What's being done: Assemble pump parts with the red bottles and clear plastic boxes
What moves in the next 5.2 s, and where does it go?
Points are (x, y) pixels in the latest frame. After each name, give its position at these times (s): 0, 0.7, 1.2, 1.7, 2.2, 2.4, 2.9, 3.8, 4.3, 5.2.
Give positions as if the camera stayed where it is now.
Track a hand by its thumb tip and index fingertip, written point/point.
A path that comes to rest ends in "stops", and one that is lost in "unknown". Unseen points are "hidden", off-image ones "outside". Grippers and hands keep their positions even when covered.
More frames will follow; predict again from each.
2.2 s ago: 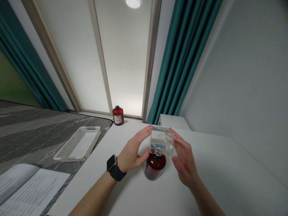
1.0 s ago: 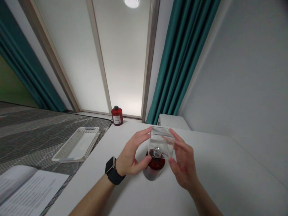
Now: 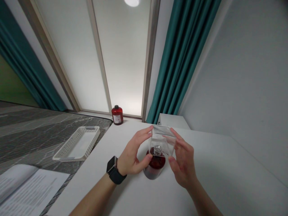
clear square plastic container: (162, 141) (161, 142) (162, 142) (160, 138) (159, 140) (159, 142) (163, 143) (161, 142) (164, 143) (157, 137)
left hand: (151, 155)/(153, 134) (149, 157)/(151, 138) (149, 157)/(152, 138) (152, 148)/(151, 129) (149, 151)/(149, 132) (148, 155)/(148, 135) (150, 157)/(153, 138) (149, 156)/(151, 137) (152, 155)/(156, 137) (147, 138)/(151, 129)
right hand: (171, 155)/(175, 142) (169, 158)/(175, 144) (170, 158)/(175, 145) (168, 148)/(170, 133) (167, 154)/(170, 138) (166, 156)/(171, 141) (169, 158)/(177, 143) (168, 157)/(174, 142) (171, 157)/(178, 142) (164, 135)/(163, 126)

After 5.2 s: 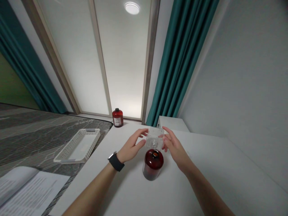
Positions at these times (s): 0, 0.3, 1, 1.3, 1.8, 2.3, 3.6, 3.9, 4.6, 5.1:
clear square plastic container: (155, 138) (154, 137) (138, 134) (139, 136) (138, 139) stops
red bottle with white label: (153, 164) (153, 164) (153, 165) (154, 166) (155, 166) (158, 150) stops
black bottle cap: hidden hidden (178, 152) (178, 152) (178, 152) (178, 152) (174, 151) (175, 145) (176, 145) (173, 146)
left hand: (146, 139)/(150, 131) (146, 145)/(150, 128) (138, 142)/(134, 129) (138, 143)/(135, 129) (138, 144)/(136, 132) (138, 145)/(136, 134) (138, 147)/(137, 134) (137, 145)/(134, 136) (139, 144)/(141, 135) (158, 148)/(156, 135)
right hand: (162, 136)/(161, 128) (161, 131)/(158, 129) (157, 165)/(156, 146) (161, 171)/(162, 151) (154, 176)/(157, 148) (154, 153)/(163, 136) (172, 151)/(169, 147) (178, 144)/(174, 142) (179, 144)/(177, 147) (175, 147)/(174, 146)

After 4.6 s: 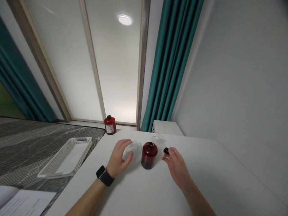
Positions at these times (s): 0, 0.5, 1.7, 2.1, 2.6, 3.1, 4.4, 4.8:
red bottle with white label: (149, 156) (149, 156) (148, 163) (148, 163) (148, 164) (148, 164) (151, 165) (153, 165)
black bottle cap: (166, 151) (164, 151) (149, 152) (149, 152) (149, 152) (150, 153) (154, 153) (155, 155)
left hand: (130, 151)/(132, 142) (149, 154)/(147, 141) (147, 165)/(148, 150) (147, 165)/(148, 150) (144, 159)/(148, 150) (145, 161)/(149, 149) (152, 169)/(151, 152) (153, 170)/(152, 153)
right hand: (169, 149)/(168, 152) (165, 152)/(165, 151) (152, 154)/(149, 153) (153, 152)/(148, 151) (153, 153)/(149, 153) (154, 158)/(150, 152) (155, 157)/(155, 147) (156, 157)/(156, 148)

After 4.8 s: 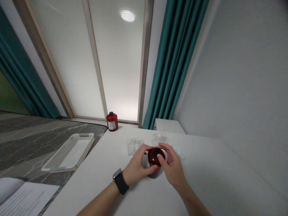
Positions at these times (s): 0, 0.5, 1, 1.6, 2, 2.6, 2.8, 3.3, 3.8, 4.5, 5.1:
red bottle with white label: (155, 162) (156, 164) (155, 164) (155, 164) (154, 164) (154, 164) (154, 164) (153, 163) (153, 164) (146, 167) (142, 168)
black bottle cap: (158, 152) (157, 153) (157, 152) (157, 150) (156, 151) (156, 152) (155, 152) (156, 152) (156, 152) (149, 154) (141, 156)
left hand: (155, 166)/(155, 150) (152, 155)/(154, 147) (160, 157)/(157, 150) (160, 153)/(157, 150) (163, 155)/(157, 150) (158, 158)/(157, 155) (157, 158)/(157, 153) (148, 154)/(153, 148) (141, 160)/(145, 153) (142, 154)/(143, 155) (145, 160)/(147, 156)
right hand: (159, 154)/(159, 145) (168, 151)/(167, 142) (163, 158)/(159, 147) (159, 162)/(159, 143) (158, 162)/(159, 142) (158, 162)/(158, 142) (157, 162)/(158, 142) (158, 161)/(159, 142) (161, 156)/(161, 143) (158, 157)/(159, 138) (158, 154)/(159, 141)

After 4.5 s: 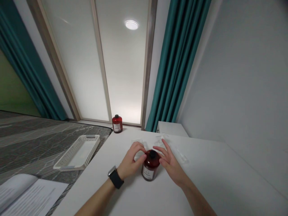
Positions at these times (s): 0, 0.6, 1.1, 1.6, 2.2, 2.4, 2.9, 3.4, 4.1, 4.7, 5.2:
red bottle with white label: (150, 166) (147, 167) (115, 151) (119, 141) (119, 141) (120, 141) (126, 129) (126, 125) stops
black bottle cap: (153, 154) (146, 156) (115, 137) (119, 130) (120, 131) (120, 131) (127, 120) (126, 117) stops
left hand: (146, 154)/(148, 155) (150, 160)/(151, 156) (118, 139)/(118, 137) (122, 132)/(122, 132) (110, 136)/(114, 137) (110, 136)/(114, 138) (115, 139)/(118, 136) (116, 139)/(118, 138) (114, 137)/(117, 137) (117, 139)/(120, 140) (124, 148)/(127, 143)
right hand: (161, 158)/(162, 140) (161, 155)/(162, 143) (151, 165)/(149, 153) (153, 164)/(150, 155) (127, 140)/(122, 133) (119, 139)/(118, 129) (126, 126)/(124, 122) (125, 123)/(123, 118) (125, 123)/(124, 119) (126, 121)/(127, 115) (135, 133)/(132, 129)

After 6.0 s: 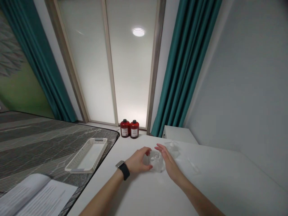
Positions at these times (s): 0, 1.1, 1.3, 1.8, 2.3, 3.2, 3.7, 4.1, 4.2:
clear square plastic container: (154, 161) (168, 171) stops
white pump head with tube: (194, 166) (197, 166) (196, 166) (188, 167) (189, 165) (182, 163) (178, 162) (178, 160) (177, 159)
left hand: (150, 166)/(152, 154) (162, 179)/(163, 161) (163, 179)/(164, 161) (161, 178)/(163, 160) (161, 175)/(163, 157) (165, 177)/(164, 155) (166, 180)/(162, 152) stops
right hand: (163, 149)/(157, 145) (195, 164)/(196, 162) (196, 168)/(196, 165) (187, 170)/(185, 166) (190, 167)/(190, 162) (182, 165)/(184, 157) (178, 165)/(177, 157) (178, 163)/(176, 154) (176, 163)/(174, 154)

